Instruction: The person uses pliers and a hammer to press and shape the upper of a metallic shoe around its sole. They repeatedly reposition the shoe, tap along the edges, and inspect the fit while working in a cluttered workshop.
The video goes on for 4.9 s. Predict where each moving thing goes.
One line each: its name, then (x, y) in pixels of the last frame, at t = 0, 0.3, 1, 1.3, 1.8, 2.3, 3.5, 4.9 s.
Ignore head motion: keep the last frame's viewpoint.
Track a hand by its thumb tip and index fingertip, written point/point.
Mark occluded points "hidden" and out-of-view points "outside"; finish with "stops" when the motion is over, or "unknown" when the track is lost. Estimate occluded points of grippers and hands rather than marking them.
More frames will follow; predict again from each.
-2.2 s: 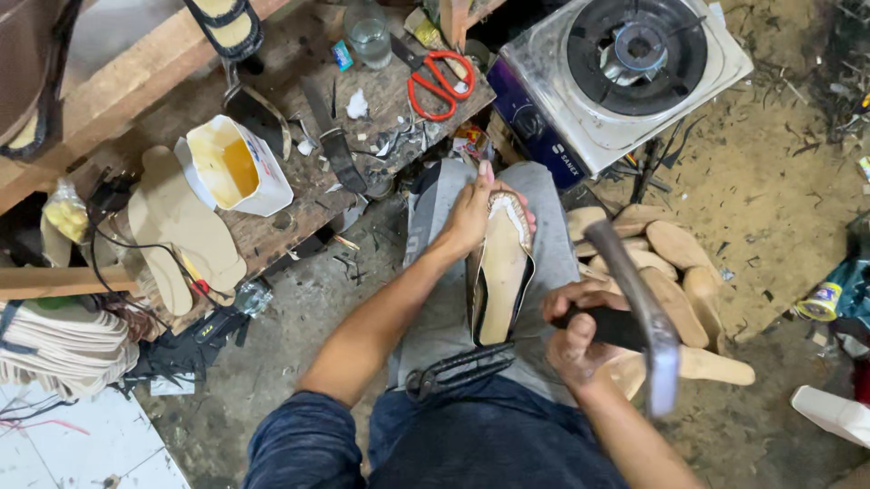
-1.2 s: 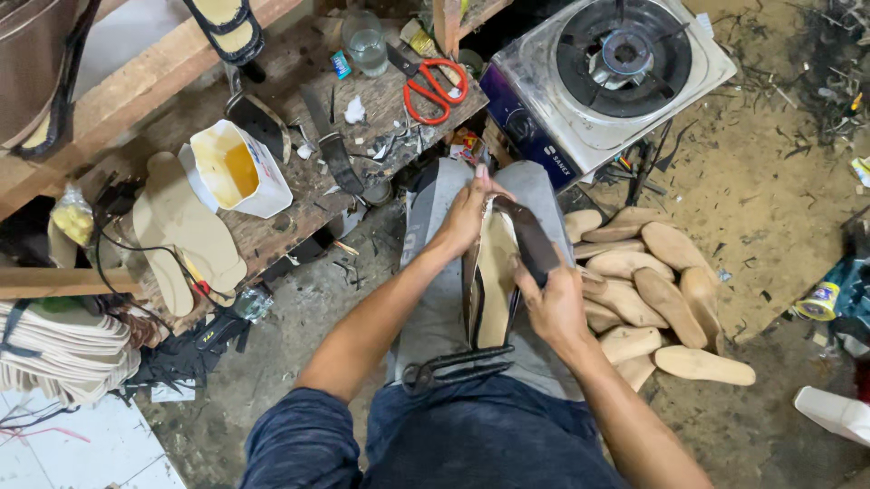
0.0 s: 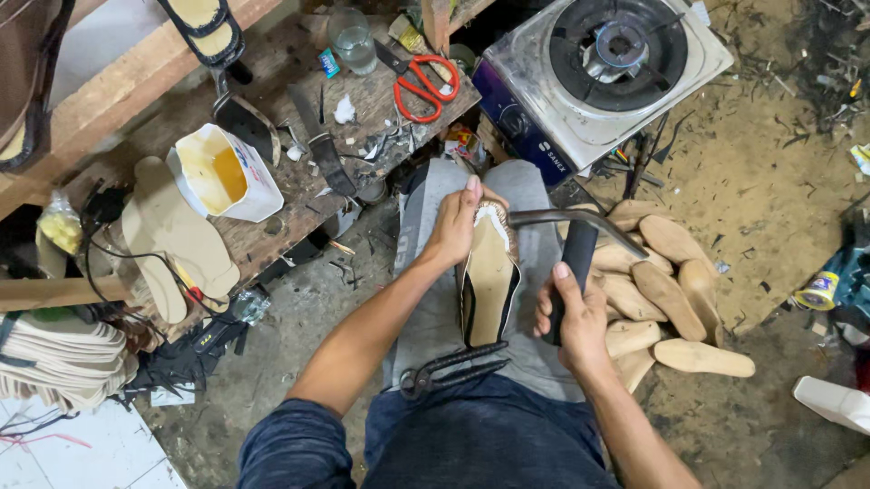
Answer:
metallic bronze shoe on a last: (488, 273) (491, 274) (490, 279) (496, 276) (483, 292) (528, 233) (516, 243) (487, 253)
black-handled cobbler's hammer: (579, 247) (590, 218) (534, 246) (630, 285) (545, 399) (559, 406) stops
black metal pliers: (451, 369) (451, 369) (451, 369) (451, 369) (451, 369) (451, 369) (451, 369) (489, 335)
left hand: (471, 179)/(500, 208) (473, 183)/(499, 206) (483, 168)/(521, 198) (477, 165)/(524, 205) (496, 248)/(493, 227) (449, 189)/(473, 139) (478, 239)/(478, 237) (501, 262)/(488, 181)
right hand: (560, 267)/(547, 293) (571, 241)/(566, 263) (527, 266)/(540, 258) (586, 286)/(589, 259) (570, 368)/(576, 363) (559, 306)/(541, 258) (514, 338)/(531, 343) (482, 336)/(481, 324)

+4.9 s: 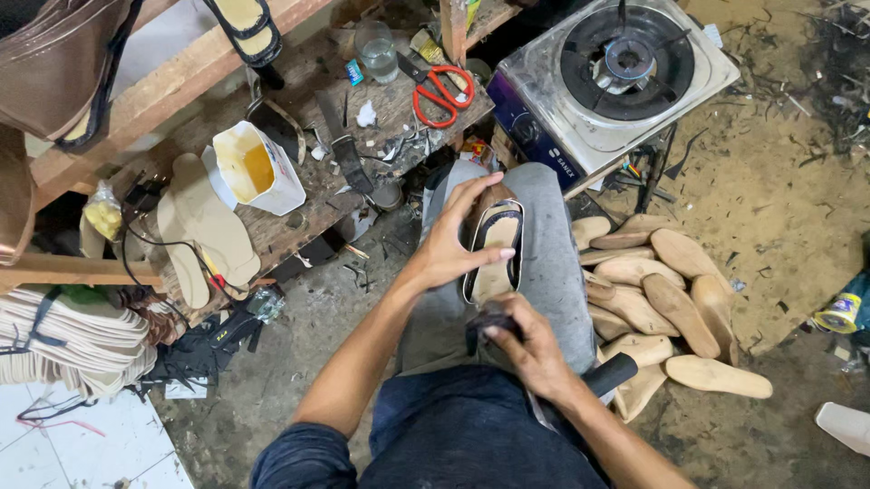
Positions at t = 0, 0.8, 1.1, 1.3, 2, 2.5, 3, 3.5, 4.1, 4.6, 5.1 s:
metallic bronze shoe on a last: (495, 247) (490, 260) (494, 258) (498, 253) (505, 259) (515, 265) (498, 259) (497, 258) (507, 252) (485, 284) (492, 284)
black metal pliers: (495, 327) (511, 252) (521, 241) (541, 260) (574, 271) (610, 308) (539, 262) (540, 258) (516, 396) stops
left hand: (508, 257)/(497, 178) (502, 262)/(502, 181) (518, 281)/(507, 185) (516, 276)/(508, 183) (516, 277)/(512, 200) (522, 297)/(540, 233) (505, 272)/(521, 208) (500, 272)/(513, 211) (508, 269)/(479, 192) (485, 269)/(487, 206) (505, 301)/(494, 216)
right hand: (488, 331)/(488, 319) (499, 262)/(515, 246) (517, 255)/(529, 236) (523, 274)/(552, 263) (552, 281)/(557, 269) (576, 311)/(572, 311) (522, 279)/(537, 273) (520, 276)/(533, 269) (533, 297)/(554, 274) (504, 277)/(506, 297) (505, 268)/(517, 284)

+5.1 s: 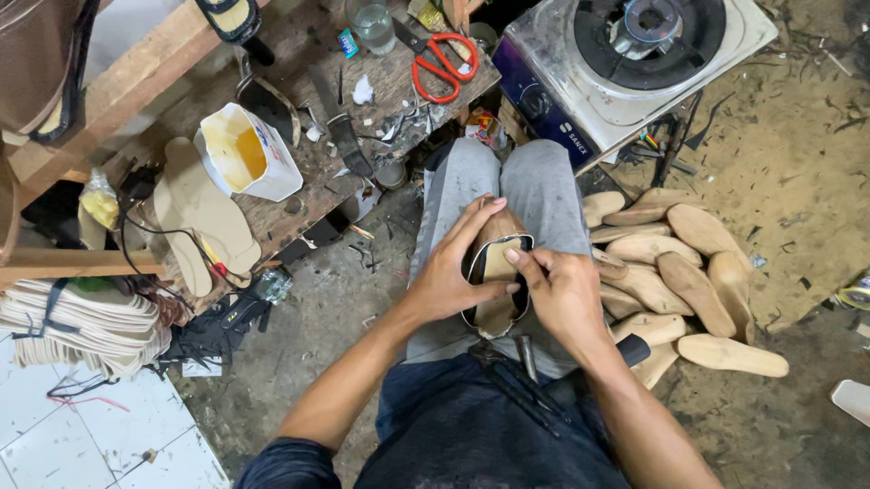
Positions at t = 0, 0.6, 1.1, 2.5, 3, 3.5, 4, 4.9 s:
metallic bronze shoe on a last: (498, 272) (512, 237) (500, 254) (491, 151) (492, 152) (457, 166) (500, 199) (497, 271)
black metal pliers: (517, 387) (517, 387) (517, 387) (541, 308) (530, 219) (506, 311) (514, 371) (514, 371)
left hand: (512, 290)/(500, 200) (511, 269)/(524, 211) (510, 278)/(474, 210) (504, 188)/(507, 119) (492, 188)/(505, 124) (465, 141)/(439, 55) (507, 217)/(524, 179) (509, 307)/(507, 263)
right hand: (512, 254)/(524, 270) (525, 252)/(534, 209) (521, 274)/(530, 266) (508, 293)/(499, 284) (514, 242)/(533, 238) (489, 330)/(500, 324) (523, 218)/(529, 170) (524, 302)/(530, 280)

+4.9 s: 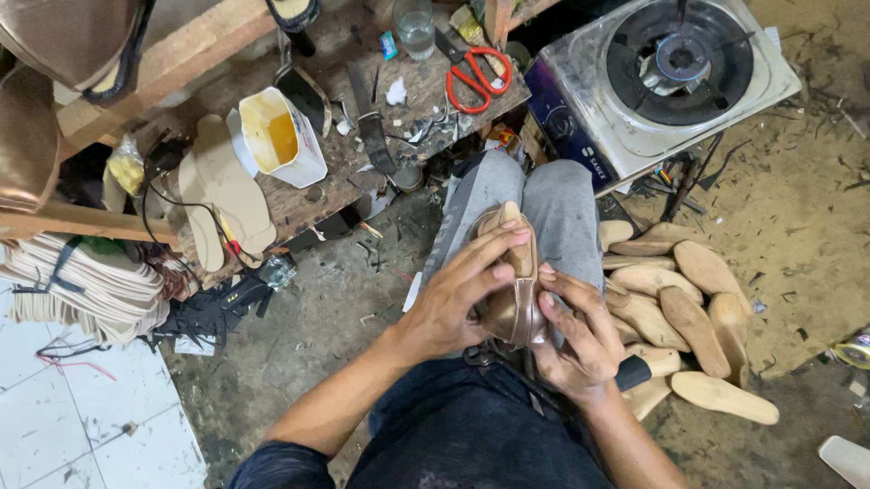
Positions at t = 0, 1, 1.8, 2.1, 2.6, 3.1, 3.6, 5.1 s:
metallic bronze shoe on a last: (511, 278) (517, 204) (524, 196) (526, 196) (523, 193) (529, 195) (526, 196) (531, 185)
black metal pliers: (514, 380) (514, 380) (515, 361) (515, 270) (572, 244) (524, 270) (513, 263) (550, 233)
left hand: (518, 316)/(527, 269) (471, 163)/(445, 132) (474, 222)/(477, 188) (475, 227)/(489, 195) (471, 232)/(482, 197) (477, 231)/(490, 198) (477, 233)/(489, 201) (495, 212)/(514, 173)
right hand: (533, 312)/(543, 291) (574, 265)/(598, 247) (500, 372)/(507, 357) (508, 288)/(504, 262) (555, 261)/(559, 244) (517, 289)/(521, 263) (505, 281)/(521, 274) (565, 257)/(562, 239)

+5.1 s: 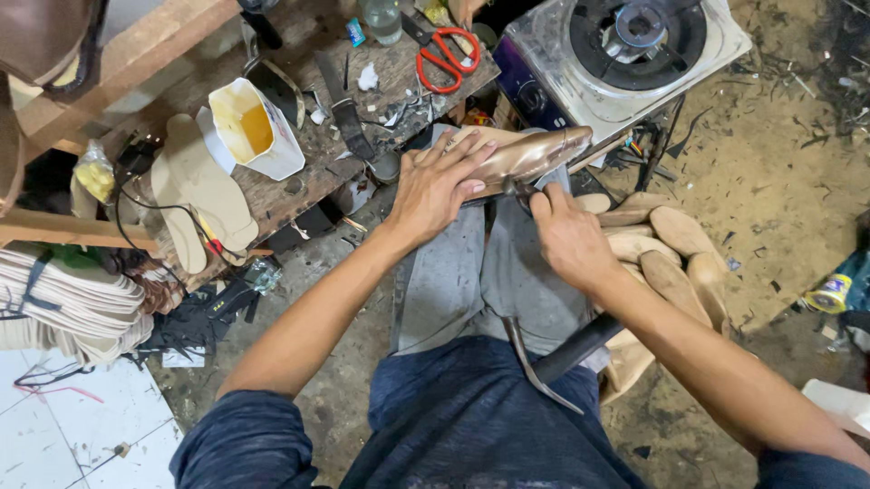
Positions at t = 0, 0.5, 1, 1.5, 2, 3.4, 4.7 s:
metallic bronze shoe on a last: (508, 158) (508, 156) (507, 157) (501, 155) (503, 155) (494, 164) (492, 164)
black metal pliers: (530, 200) (555, 212) (559, 189) (568, 193) (554, 191) (558, 192) (551, 191)
left hand: (476, 188)/(490, 147) (495, 178)/(505, 128) (489, 183)/(498, 130) (499, 176)/(508, 125) (506, 181)/(517, 122) (510, 175)/(512, 126) (519, 168)/(522, 126)
right hand: (547, 226)/(543, 208) (547, 232)/(545, 214) (555, 217)/(554, 196) (560, 213)/(562, 199) (565, 215)/(563, 200) (549, 222)/(545, 204) (576, 210)/(568, 193)

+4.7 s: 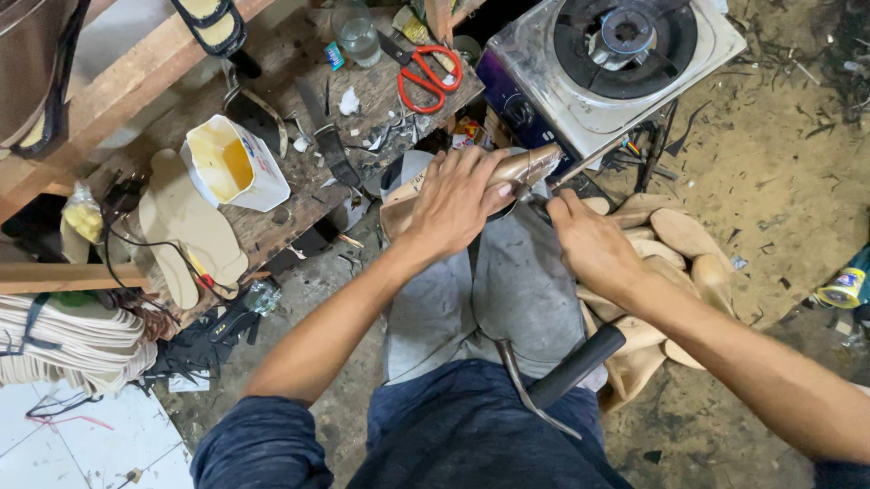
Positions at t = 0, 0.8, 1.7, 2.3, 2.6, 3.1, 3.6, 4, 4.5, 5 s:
metallic bronze shoe on a last: (478, 186) (476, 188) (490, 200) (489, 197) (490, 198) (486, 194) (489, 194) (491, 191) (490, 192) (484, 195)
black-handled cobbler's hammer: (555, 384) (555, 393) (630, 262) (618, 255) (574, 247) (532, 232) (556, 255) (500, 226) (537, 263) (560, 213)
black metal pliers: (542, 208) (490, 362) stops
left hand: (507, 189)/(507, 146) (512, 207)/(507, 159) (476, 220)/(499, 164) (478, 218)/(497, 166) (477, 220)/(494, 171) (450, 217)/(438, 166) (444, 212)/(432, 173) (443, 211)/(435, 173) (441, 212)/(432, 174) (436, 214)/(428, 176)
right hand: (569, 227)/(560, 210) (589, 389)/(564, 369) (597, 230)/(578, 227) (563, 226)/(561, 238) (533, 240)/(539, 236) (519, 248)/(526, 242) (510, 251)/(513, 252) (488, 249)/(494, 242) (489, 252)/(497, 240) (539, 235)/(545, 238)

